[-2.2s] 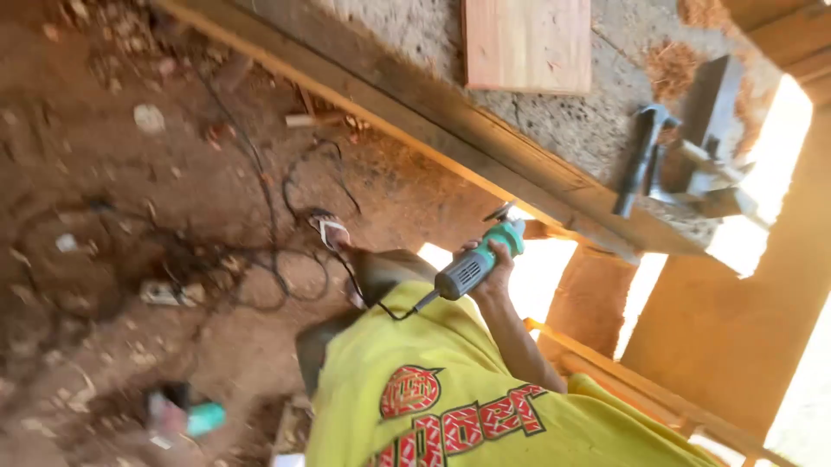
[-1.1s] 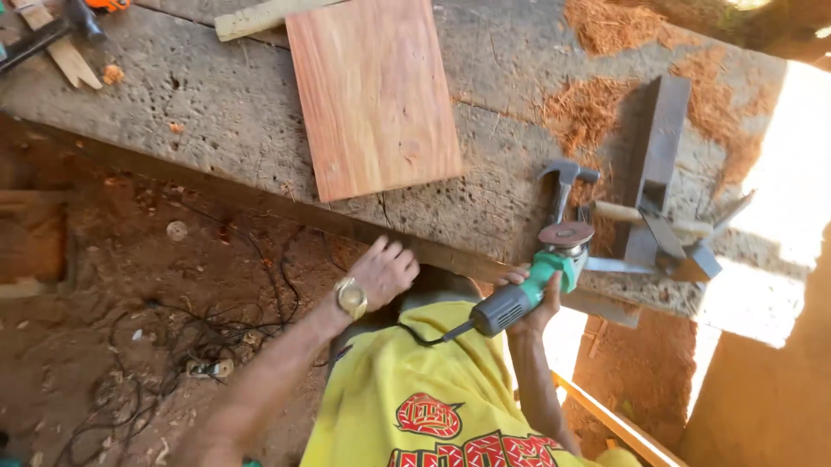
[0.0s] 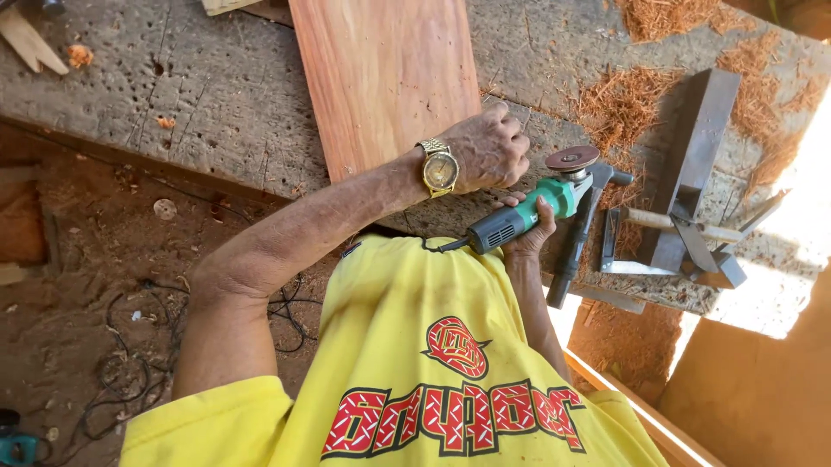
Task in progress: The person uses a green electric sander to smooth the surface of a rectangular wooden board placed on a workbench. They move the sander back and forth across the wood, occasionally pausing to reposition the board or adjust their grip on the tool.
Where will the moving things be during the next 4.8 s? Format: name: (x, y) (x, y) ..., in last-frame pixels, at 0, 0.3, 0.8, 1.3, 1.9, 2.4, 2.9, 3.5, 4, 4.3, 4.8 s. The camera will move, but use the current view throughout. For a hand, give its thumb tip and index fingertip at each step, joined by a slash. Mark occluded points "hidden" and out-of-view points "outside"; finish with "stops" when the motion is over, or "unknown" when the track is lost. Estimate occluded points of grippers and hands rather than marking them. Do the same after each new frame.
green electric sander: (532, 210) (531, 208) (521, 230) (521, 222) (527, 218) (541, 209) (534, 208) (494, 205) (485, 188) (496, 194) (496, 186)
rectangular reddish wooden board: (387, 75) (387, 75) (387, 75) (387, 75) (387, 75) (387, 75) (387, 75) (387, 75) (381, 119) (383, 99) (378, 83)
left hand: (503, 168)/(498, 161) (502, 179)/(502, 170) (512, 174)/(506, 131) (277, 174)/(245, 156) (331, 169)/(274, 162) (406, 81)/(341, 71) (594, 41)/outside (366, 183)/(340, 150) (407, 169)/(367, 137) (410, 184)/(377, 145) (419, 195)/(383, 162)
right hand: (544, 199)/(528, 192) (540, 198)/(528, 191) (527, 222)/(516, 215) (529, 207)/(519, 203) (527, 206)/(520, 200) (541, 202)/(534, 193) (534, 200)/(529, 192) (489, 195)/(487, 192) (481, 183)/(475, 181) (492, 186)/(487, 180) (492, 177)/(485, 176)

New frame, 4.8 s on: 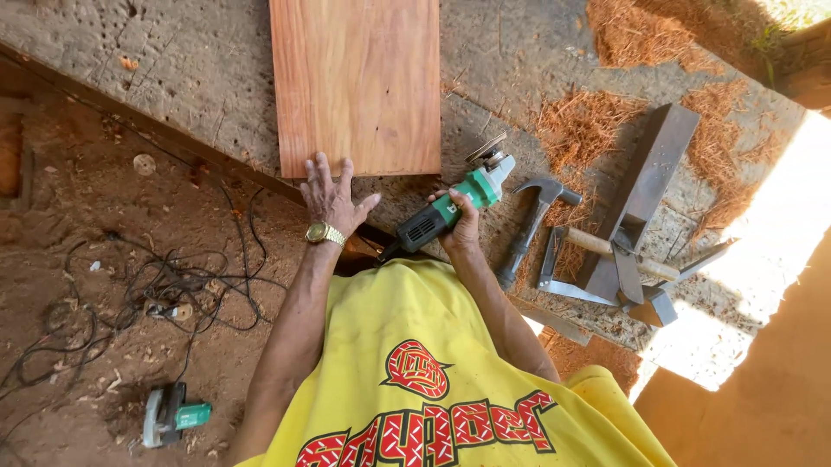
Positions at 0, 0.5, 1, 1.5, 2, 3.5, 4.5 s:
green electric sander: (457, 202) (462, 198) (462, 177) (453, 172) (450, 156) (512, 175) (441, 234)
rectangular reddish wooden board: (357, 75) (364, 54) (375, 67) (369, 59) (366, 51) (408, 135) (408, 135)
left hand: (379, 199)/(346, 159) (362, 164)/(303, 133) (351, 185)/(295, 139) (344, 178)/(293, 146) (346, 166)/(292, 133) (492, 64)/(486, 20) (370, 287)/(385, 264)
right hand: (453, 193)/(448, 190) (456, 187)/(453, 184) (449, 174)/(453, 148) (444, 166)/(447, 153) (438, 156)/(441, 142) (504, 172)/(505, 166) (473, 214)/(448, 206)

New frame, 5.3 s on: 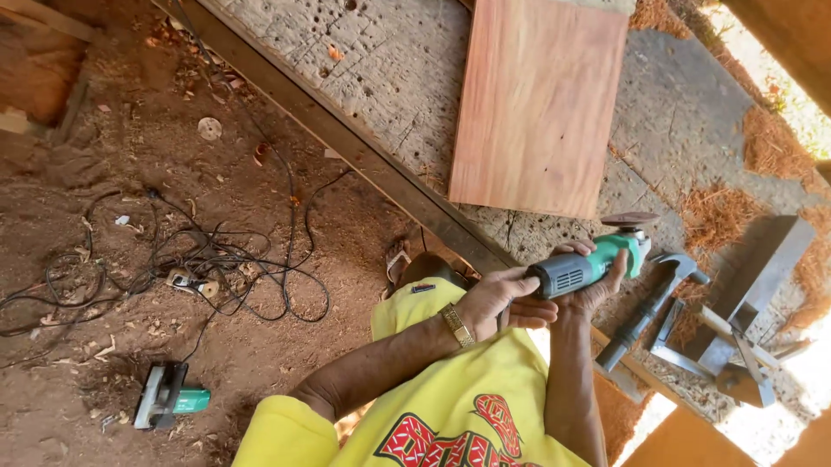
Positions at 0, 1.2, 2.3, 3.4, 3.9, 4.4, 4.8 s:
green electric sander: (593, 262) (623, 242) (601, 247) (483, 234) (408, 220) (469, 224) (561, 237)
left hand: (533, 277)/(548, 280) (569, 267)/(579, 254) (552, 275)/(562, 262) (503, 313)/(480, 276) (458, 302)/(443, 276) (499, 307)/(483, 280) (573, 311)/(547, 275)
right hand: (633, 256)/(596, 247) (653, 239)/(623, 232) (612, 247)/(598, 237) (467, 260)/(494, 232) (402, 247)/(428, 225) (460, 252)/(488, 231) (535, 261)/(571, 241)

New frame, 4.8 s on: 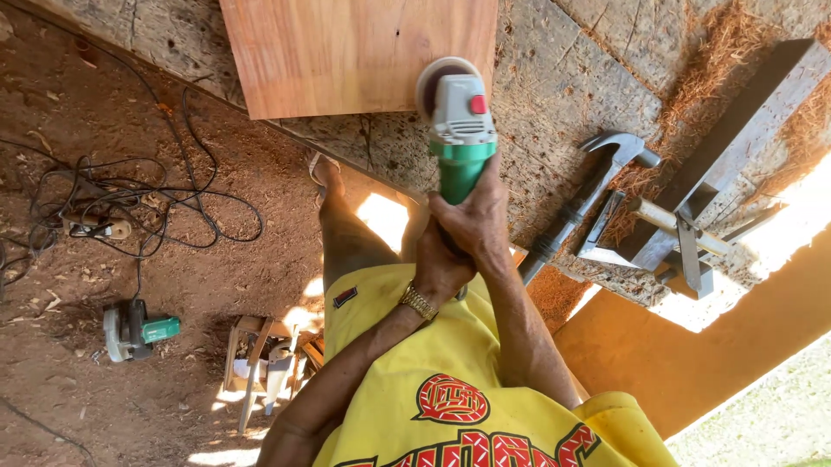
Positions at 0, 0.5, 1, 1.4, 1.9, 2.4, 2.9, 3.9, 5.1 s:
green electric sander: (462, 149) (435, 154) (296, 177) (228, 182) (393, 142) (415, 144) (266, 162) (416, 139) (425, 112)
left hand: (488, 244)/(455, 201) (463, 249)/(428, 204) (362, 261)/(333, 226) (309, 255)/(306, 230) (444, 234)/(420, 200) (450, 241)/(418, 202) (349, 239)/(321, 211) (440, 231)/(407, 202) (469, 210)/(438, 180)
right hand: (432, 196)/(476, 153) (406, 199)/(450, 153) (279, 227)/(306, 183) (231, 234)/(249, 189) (374, 196)/(408, 156) (386, 190)/(426, 138) (254, 216)/(275, 171) (383, 186)/(422, 141) (408, 167)/(443, 128)

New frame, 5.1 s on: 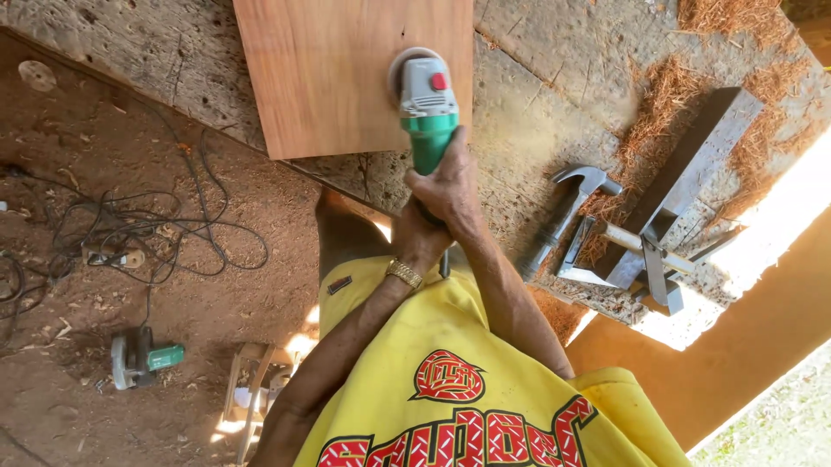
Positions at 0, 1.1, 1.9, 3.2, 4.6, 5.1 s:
green electric sander: (430, 123) (267, 123) (410, 104) (310, 81) (371, 68) (302, 43)
left hand: (470, 212)/(441, 187) (350, 206)/(346, 185) (453, 191)/(432, 162) (380, 181)/(350, 149) (420, 158)/(393, 131) (359, 139)/(357, 120)
right hand: (414, 172)/(446, 137) (260, 179)/(280, 140) (393, 154)/(427, 122) (309, 141)/(337, 103) (356, 119)/(388, 87) (299, 105)/(328, 64)

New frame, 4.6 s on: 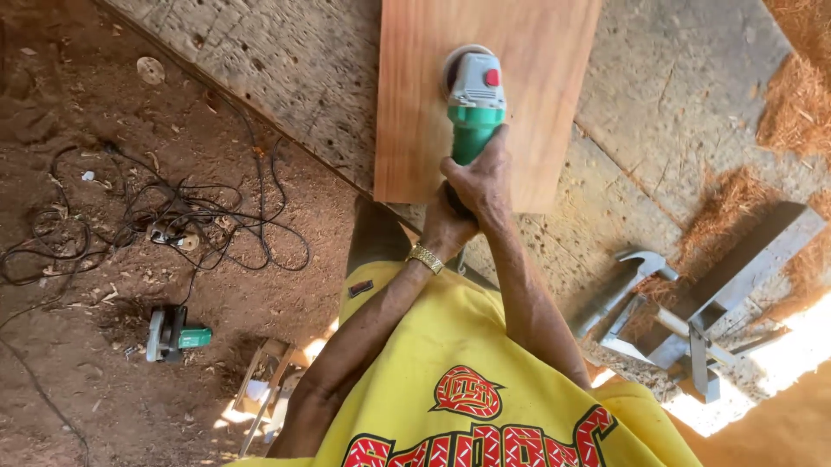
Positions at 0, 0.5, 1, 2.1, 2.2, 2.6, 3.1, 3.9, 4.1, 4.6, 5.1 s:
green electric sander: (474, 117) (422, 86) (542, 122) (445, 84) (423, 69) (408, 45) (528, 94) (523, 106) (465, 80) (379, 16) (536, 71)
left hand: (499, 205)/(477, 174) (449, 178)/(449, 159) (558, 220)/(534, 188) (472, 174)/(460, 147) (457, 164)/(444, 139) (450, 156)/(437, 133) (551, 200)/(527, 165) (540, 205)/(522, 168) (493, 181)/(477, 150) (431, 131)/(406, 107) (553, 183)/(530, 153)
right hand: (449, 158)/(485, 135) (406, 139)/(441, 108) (515, 165)/(553, 144) (422, 132)/(456, 104) (403, 118)/(435, 86) (394, 98)/(428, 66) (499, 142)/(539, 114) (494, 150)/(535, 123) (442, 126)/(480, 98) (369, 75)/(402, 39) (507, 121)/(548, 95)

